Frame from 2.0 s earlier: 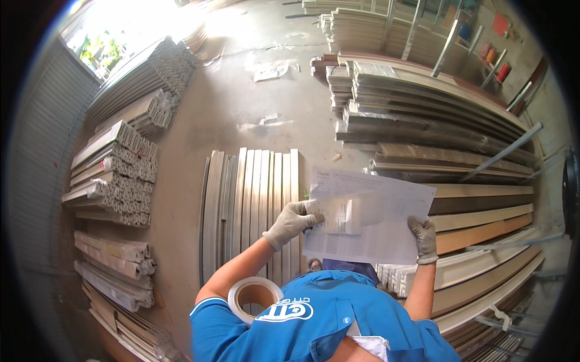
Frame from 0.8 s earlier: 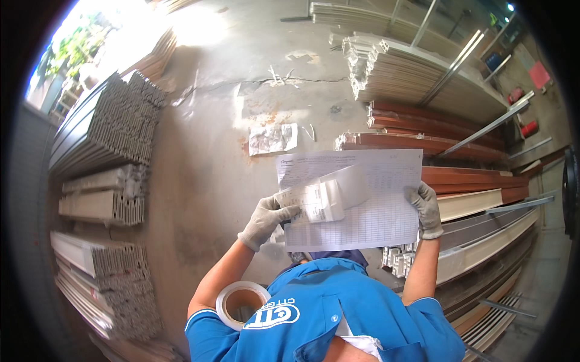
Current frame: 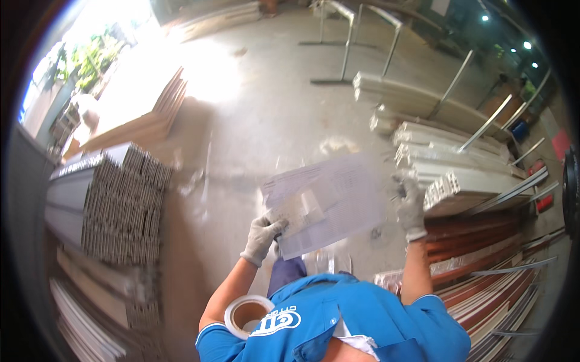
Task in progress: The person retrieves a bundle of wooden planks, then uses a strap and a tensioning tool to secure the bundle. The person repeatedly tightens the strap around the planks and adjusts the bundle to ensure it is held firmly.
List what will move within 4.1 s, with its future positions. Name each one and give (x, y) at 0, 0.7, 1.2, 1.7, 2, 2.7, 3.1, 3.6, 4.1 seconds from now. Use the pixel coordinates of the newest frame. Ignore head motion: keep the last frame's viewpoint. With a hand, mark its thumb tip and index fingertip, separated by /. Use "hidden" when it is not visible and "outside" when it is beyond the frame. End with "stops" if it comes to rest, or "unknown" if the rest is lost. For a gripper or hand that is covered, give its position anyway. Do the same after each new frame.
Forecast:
paper sheet with labels: (324, 205) (285, 78) (260, 49) (254, 35) (227, 20) (236, 12) (240, 14) (247, 3) (247, 7)
stretch film roll: (249, 316) (232, 124) (220, 49) (226, 33) (227, 22) (235, 12) (239, 11) (241, 4) outside
left hand: (285, 221)/(286, 216) (267, 87)/(267, 89) (249, 51)/(250, 54) (243, 36)/(243, 38) (232, 27)/(233, 26) (241, 16)/(242, 16) (239, 15)/(241, 16) (245, 3)/(247, 4) (245, 8)/(245, 9)
right hand: (388, 190)/(394, 179) (258, 69)/(256, 69) (230, 46)/(228, 49) (229, 31)/(228, 33) (230, 20)/(230, 20) (237, 10)/(238, 10) (239, 10)/(240, 11) (240, 4)/(240, 5) outside

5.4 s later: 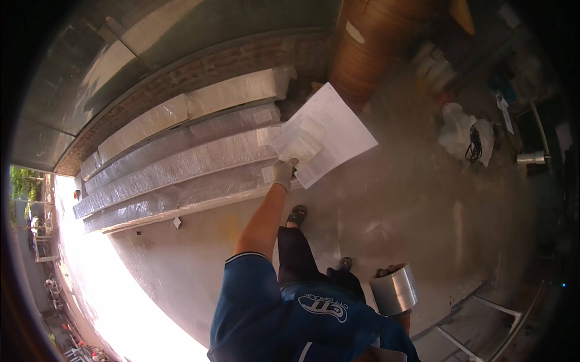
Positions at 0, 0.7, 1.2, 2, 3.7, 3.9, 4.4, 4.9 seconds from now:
paper sheet with labels: (322, 136) (270, 146) (309, 131) hidden hidden hidden hidden hidden
stretch film roll: (394, 290) (361, 257) (384, 275) (418, 360) (479, 222) (465, 215) (496, 254) (493, 255)
tangled black rubber strap: (474, 147) (474, 147) (474, 147) (474, 147) (474, 147) (474, 147) (459, 142) (464, 159)
left hand: (297, 156)/(294, 156) (272, 164)/(277, 173) (357, 242)/(364, 238) (432, 346)/(420, 349) (481, 218)/(479, 218) (466, 212)/(464, 211) (494, 252)/(490, 252) (492, 255)/(489, 254)
right hand: (402, 275)/(396, 270) (373, 242)/(360, 240) (369, 263)/(375, 249) (443, 346)/(446, 343) (500, 220)/(495, 217) (494, 171)/(489, 169) (453, 136)/(451, 133) (463, 140)/(461, 143)

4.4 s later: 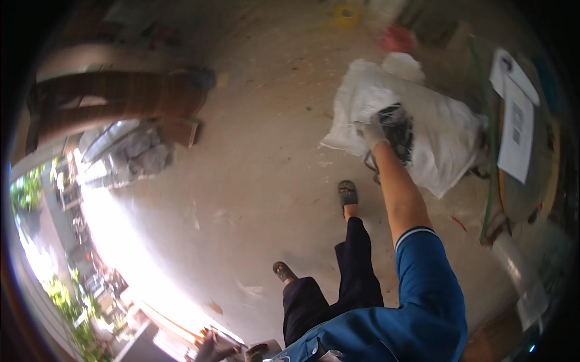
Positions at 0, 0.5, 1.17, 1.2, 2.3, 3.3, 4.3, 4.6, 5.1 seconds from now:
stretch film roll: (265, 350) (307, 345) (330, 337) (328, 338) (299, 344) (212, 355) (225, 329) stops
white woven sack: (403, 125) (415, 129) (323, 220) (310, 228) (242, 326) (251, 318) stops
tangled black rubber strap: (395, 136) (407, 168) hidden hidden (240, 326) (256, 318) stops
left hand: (263, 346)/(265, 340) (303, 344)/(302, 339) (323, 336)/(322, 334) (323, 336)/(322, 334) (295, 343)/(296, 342) (213, 361)/(217, 359) (229, 334)/(231, 324) (229, 331)/(231, 323) (259, 316)/(264, 317)
right hand: (358, 124)/(370, 115) (390, 137)/(393, 141) (308, 279)/(318, 270) (295, 286)/(303, 278) (241, 357)/(239, 354) (211, 352)/(214, 350) (233, 332)/(235, 328) (236, 331)/(239, 326) (235, 331)/(240, 322)

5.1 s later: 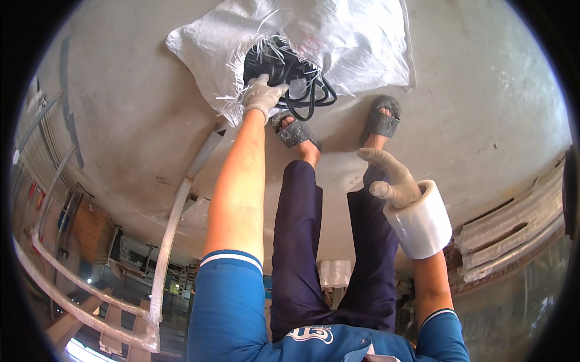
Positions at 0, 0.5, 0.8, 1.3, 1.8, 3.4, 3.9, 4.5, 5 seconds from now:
stretch film roll: (419, 219) (420, 250) (435, 253) (427, 291) (403, 327) (425, 325) (311, 338) (289, 361) outside
tangled black rubber strap: (286, 74) (295, 125) (306, 167) (336, 236) (316, 355) hidden hidden outside outside
left hand: (288, 88)/(266, 77) (324, 277)/(314, 262) outside/(297, 360) outside outside unknown
right hand: (376, 194)/(363, 154) (378, 205)/(364, 159) (393, 200)/(385, 158) (356, 280)/(357, 224) (336, 328)/(297, 327) (368, 327)/(376, 318) (261, 340)/(225, 343) outside/(244, 358) outside

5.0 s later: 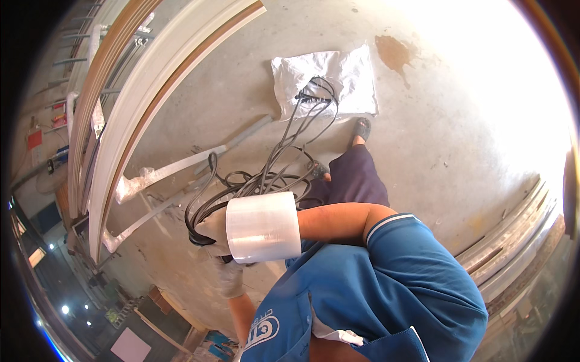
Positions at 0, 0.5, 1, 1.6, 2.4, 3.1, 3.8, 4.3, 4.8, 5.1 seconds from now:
stretch film roll: (263, 227) (391, 156) (388, 156) (394, 152) (303, 157) (279, 232) (355, 119) (365, 126) (485, 104) (477, 92)
tangled black rubber strap: (243, 188) (195, 235) (173, 238) (132, 230) (179, 209) (254, 195) (258, 159) (280, 143) (317, 53) (348, 51)
left hand: (246, 255)/(221, 236) (145, 316)/(139, 295) (86, 328)/(82, 308) (64, 288)/(63, 271) unknown
right hand: (220, 259)/(222, 243) (337, 126)/(336, 118) (342, 124)/(340, 120) (352, 119)/(350, 114) (280, 147)/(273, 136) (234, 238)/(250, 236) (344, 112)/(342, 101) (349, 111)/(350, 111) (484, 57)/(471, 52) (459, 34)/(444, 37)

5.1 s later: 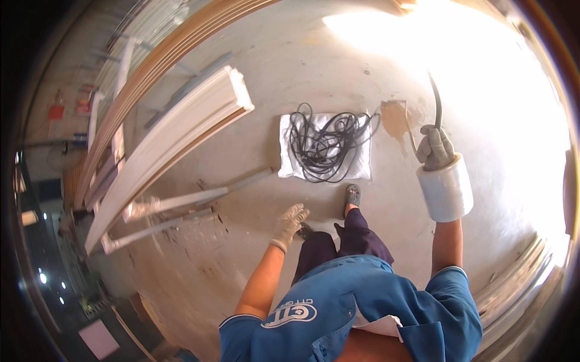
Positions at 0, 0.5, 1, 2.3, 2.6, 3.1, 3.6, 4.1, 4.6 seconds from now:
stretch film roll: (445, 188) (411, 106) hidden (178, 242) (167, 236) (167, 234) (166, 190) (133, 167) (136, 157)
tangled black rubber strap: (326, 145) (279, 193) hidden (170, 201) (162, 201) (165, 193) (181, 198) (148, 199) (152, 196)
long white profile plank: (159, 145) (159, 145) (159, 145) (121, 208) (118, 208) (112, 198) (91, 208) stops
short brown planks with black strip: hidden (104, 181) (104, 181) (104, 181) (104, 181) (104, 181) (104, 184) (123, 177) (121, 173)
left hand: (305, 212)/(301, 206) (243, 277)/(242, 272) (177, 271)/(182, 266) (100, 233)/(106, 227) (100, 231)/(104, 226) (95, 215)/(100, 208) (85, 195)/(85, 197) (88, 188)/(88, 196) (87, 194)/(89, 199)
right hand: (438, 128)/(424, 129) outside unknown

